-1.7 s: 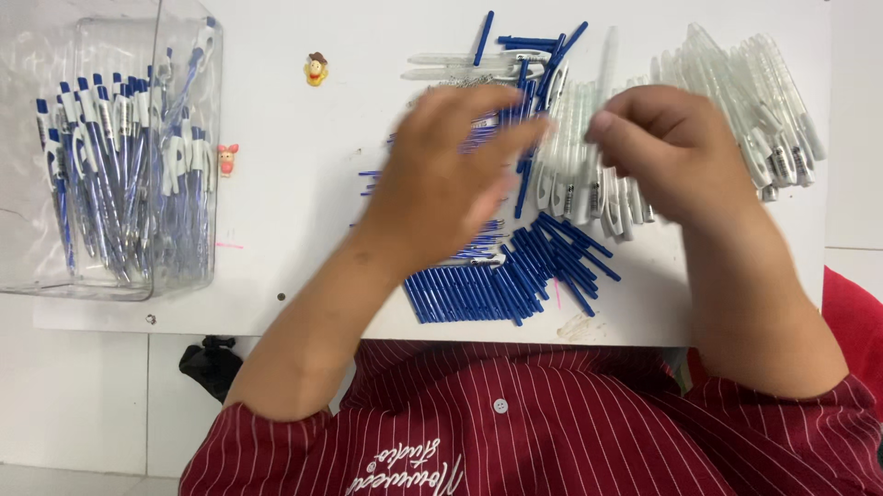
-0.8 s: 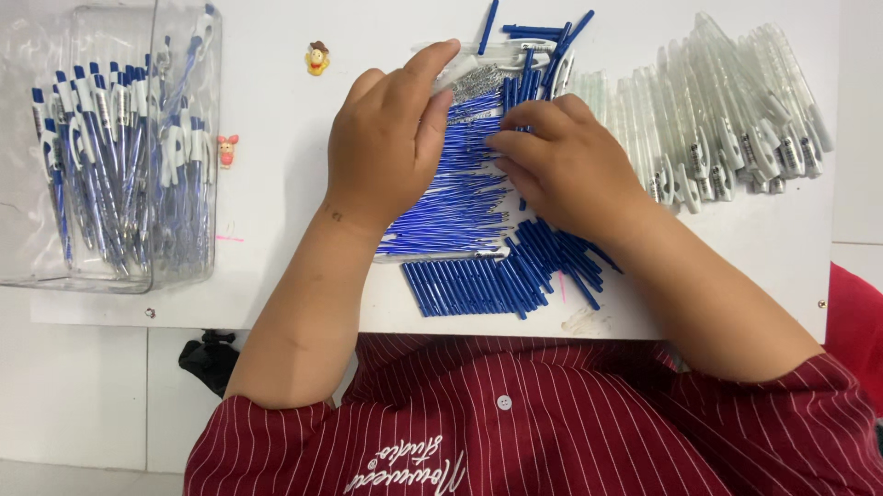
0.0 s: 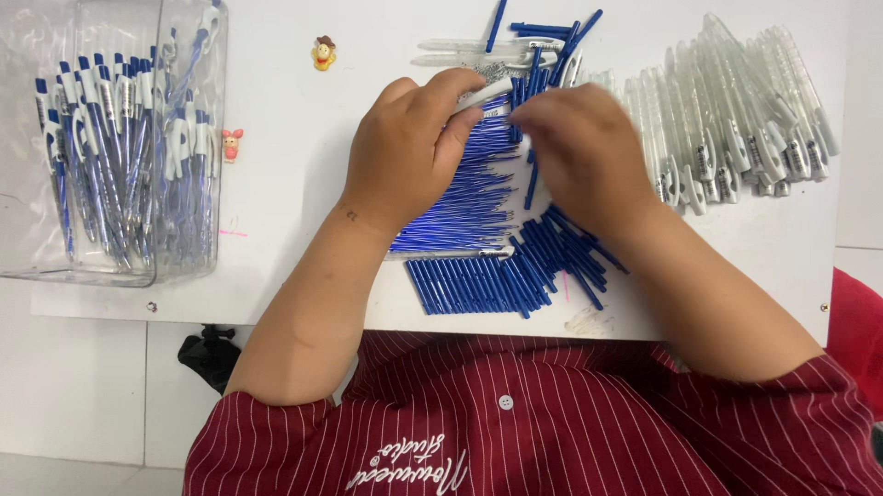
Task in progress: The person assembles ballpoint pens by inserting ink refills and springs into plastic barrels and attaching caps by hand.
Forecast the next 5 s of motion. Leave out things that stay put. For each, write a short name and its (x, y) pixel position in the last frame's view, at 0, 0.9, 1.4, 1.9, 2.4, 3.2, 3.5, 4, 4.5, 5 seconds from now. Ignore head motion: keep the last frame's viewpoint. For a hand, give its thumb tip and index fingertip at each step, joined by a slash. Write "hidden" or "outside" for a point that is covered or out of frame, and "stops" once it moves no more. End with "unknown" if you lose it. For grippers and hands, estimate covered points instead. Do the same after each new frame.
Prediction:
clear pen barrel with white clip: (476, 96) (481, 103) (477, 91) (467, 79) (487, 101) (495, 113) (499, 119) stops
blue plastic pen plunger: (531, 183) (531, 183) (531, 183) (531, 183) (531, 183) (531, 183) (531, 183) (531, 183) (528, 182) (533, 160)
left hand: (474, 112)/(479, 84) (483, 116)/(484, 94) (473, 107)/(471, 87) (462, 98)/(462, 75) (486, 120)/(484, 97) (493, 133)/(491, 109) (494, 135)/(495, 119) stops
right hand: (534, 122)/(517, 117) (515, 138)/(509, 108) (524, 153)/(502, 153) (518, 147)/(502, 141) (600, 107)/(607, 99) (552, 140)/(537, 133) (566, 145)/(545, 138) (526, 171)/(520, 154) (532, 197)/(524, 192) (545, 161)/(539, 153)

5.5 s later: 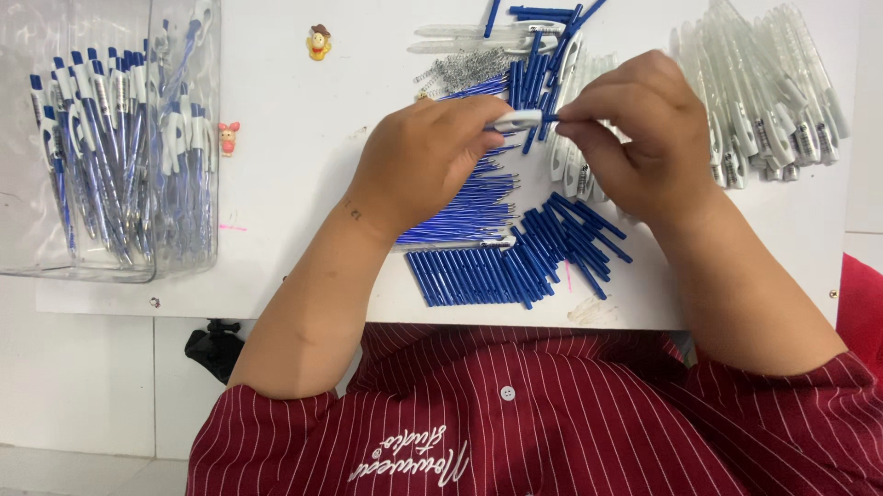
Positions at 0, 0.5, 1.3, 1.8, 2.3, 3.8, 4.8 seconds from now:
clear pen barrel with white clip: (505, 123) (504, 151) (504, 131) (508, 134) (108, 89) hidden hidden
left hand: (501, 140)/(507, 117) (510, 169)/(516, 156) (496, 146)/(502, 136) (500, 150)/(506, 139) (129, 74)/(121, 49) (520, 151)/(529, 100) (430, 85)/(444, 63)
right hand: (563, 115)/(567, 115) (556, 139)/(555, 141) (586, 101)/(587, 106) (567, 110)/(570, 123) (642, 52)/(643, 53) (518, 129)/(521, 131) (487, 104)/(490, 101)

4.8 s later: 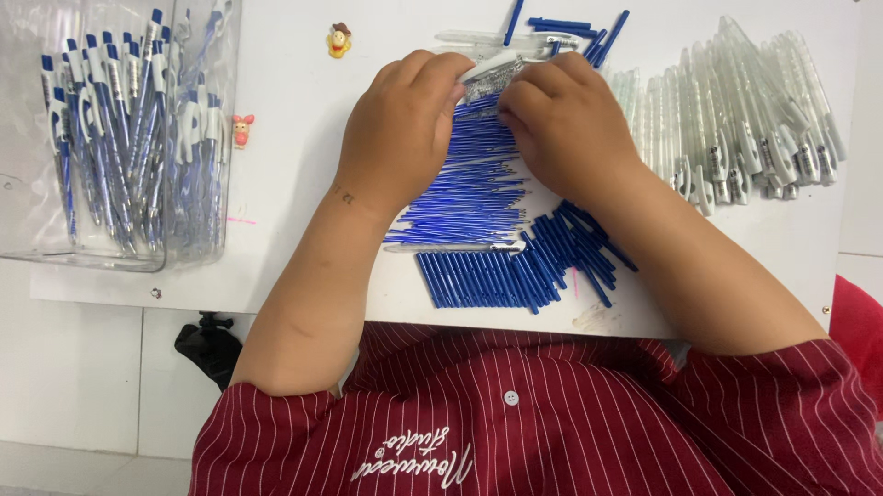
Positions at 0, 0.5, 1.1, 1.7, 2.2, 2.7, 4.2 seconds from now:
clear pen barrel with white clip: (480, 69) (498, 77) (511, 103) (485, 51) (474, 49) (514, 94) (520, 104)
thin blue ink refill: hidden hidden hidden hidden (485, 157) (650, 63) hidden
left hand: (454, 89)/(469, 68) (477, 98)/(487, 76) (490, 117)/(504, 94) (472, 83)/(474, 54) (451, 73)/(463, 54) (497, 113)/(508, 100) (497, 124)/(511, 100)
right hand: (505, 110)/(508, 108) (554, 107)/(548, 99) (560, 94)/(556, 91) (493, 182)/(483, 157) (541, 132)/(531, 135) (631, 88)/(634, 73) (542, 147)/(531, 137)

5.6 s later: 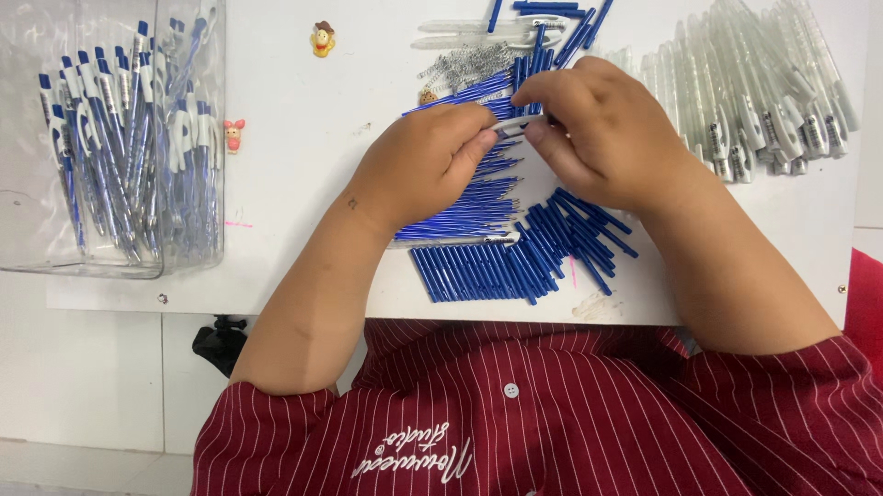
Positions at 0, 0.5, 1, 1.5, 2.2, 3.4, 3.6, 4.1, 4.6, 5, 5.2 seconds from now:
clear pen barrel with white clip: (502, 127) (503, 99) (505, 110) (501, 102) (505, 108) hidden hidden hidden hidden hidden hidden
clear pen barrel with white clip: hidden hidden hidden hidden hidden hidden hidden hidden hidden (553, 117) (517, 121)
left hand: (489, 137)/(482, 147) (483, 122)/(500, 105) (485, 133)/(492, 152) (484, 127)/(495, 134) (488, 137)/(493, 149) (292, 91)/(275, 48) (381, 74)/(376, 21) (454, 87)/(456, 48) (451, 81)/(463, 60) (519, 108)/(508, 79) (539, 138)/(507, 139)
right hand: (532, 125)/(522, 99) (574, 59)/(578, 58) (570, 80)/(573, 70) (567, 54)/(560, 70) (559, 80)/(553, 81) (589, 45)/(608, 51) (594, 51)/(603, 69) (612, 46)/(633, 79) (601, 45)/(616, 67) (583, 26)/(581, 56) (535, 59)/(533, 81)

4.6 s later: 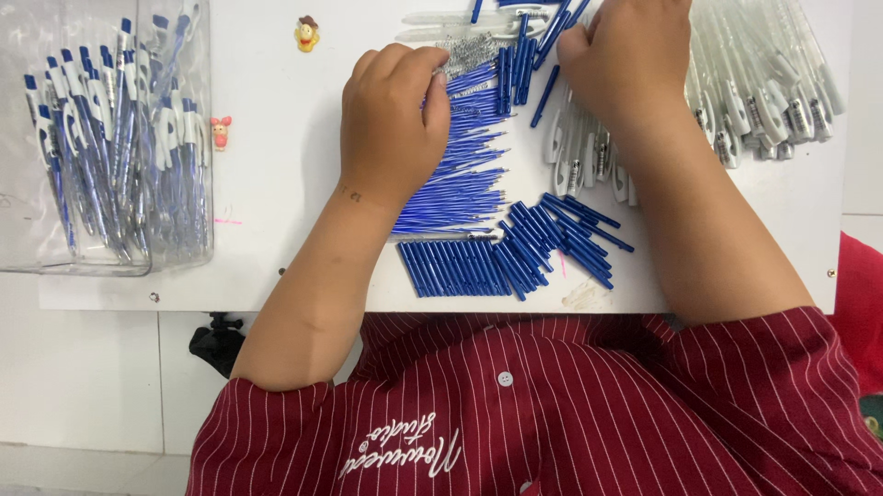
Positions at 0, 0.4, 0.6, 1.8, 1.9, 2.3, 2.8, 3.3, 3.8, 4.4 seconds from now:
clear pen barrel with white clip: hidden (539, 109) (502, 114) (432, 68) (438, 69) (499, 83) (487, 74) (489, 78) (463, 57) (438, 37)
left hand: (436, 75)/(448, 54) (503, 100)/(492, 72) (524, 130)/(493, 131) (418, 50)/(393, 52) (423, 63)/(402, 63) (437, 79)/(462, 52) (462, 99)/(469, 74) (464, 104)/(471, 78) (450, 89)/(451, 58) (426, 69)/(427, 57)
right hand: (587, 37)/(602, 59) (566, 18)/(565, 48) (518, 51)/(517, 73) (526, 61)/(520, 52) (556, 33)/(558, 26) (558, 38)/(559, 35) (556, 48)/(553, 48) (558, 47)/(553, 52) (520, 95)/(514, 55) (497, 139)/(487, 133)

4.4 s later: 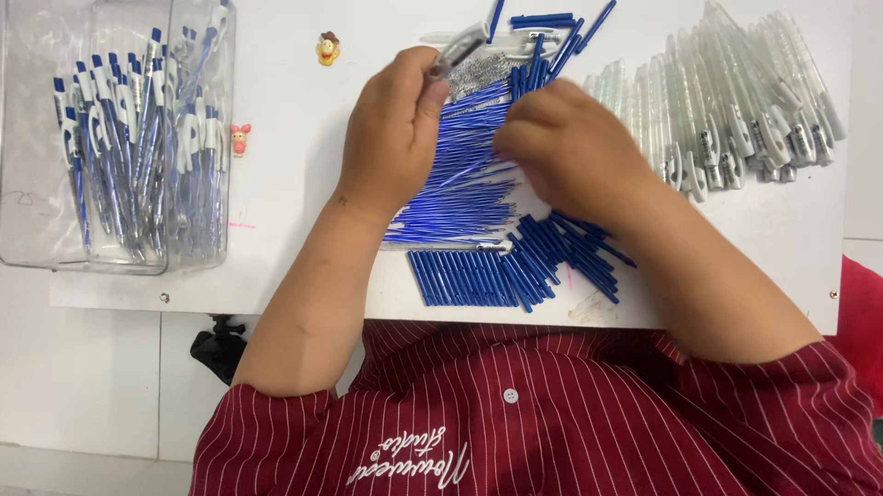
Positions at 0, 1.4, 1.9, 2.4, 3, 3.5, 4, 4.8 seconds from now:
clear pen barrel with white clip: (455, 54) (492, 91) (491, 92) (499, 108) (498, 113) (498, 108) (499, 109) (68, 86)
blue plastic pen plunger: (557, 113) (557, 113) (555, 83) (545, 99) hidden hidden hidden hidden
left hand: (443, 83)/(444, 72) (471, 118)/(475, 102) (469, 115)/(475, 103) (475, 129)/(483, 113) (478, 133)/(485, 129) (476, 129)/(481, 122) (477, 129)/(478, 121) (69, 121)/(46, 75)
right hand: (508, 152)/(498, 146) (573, 113)/(554, 102) (577, 82)/(564, 74) (555, 90)/(553, 91) (542, 108)/(532, 84) (559, 86)/(553, 97) (555, 87)/(555, 106) (646, 9)/(643, 1)

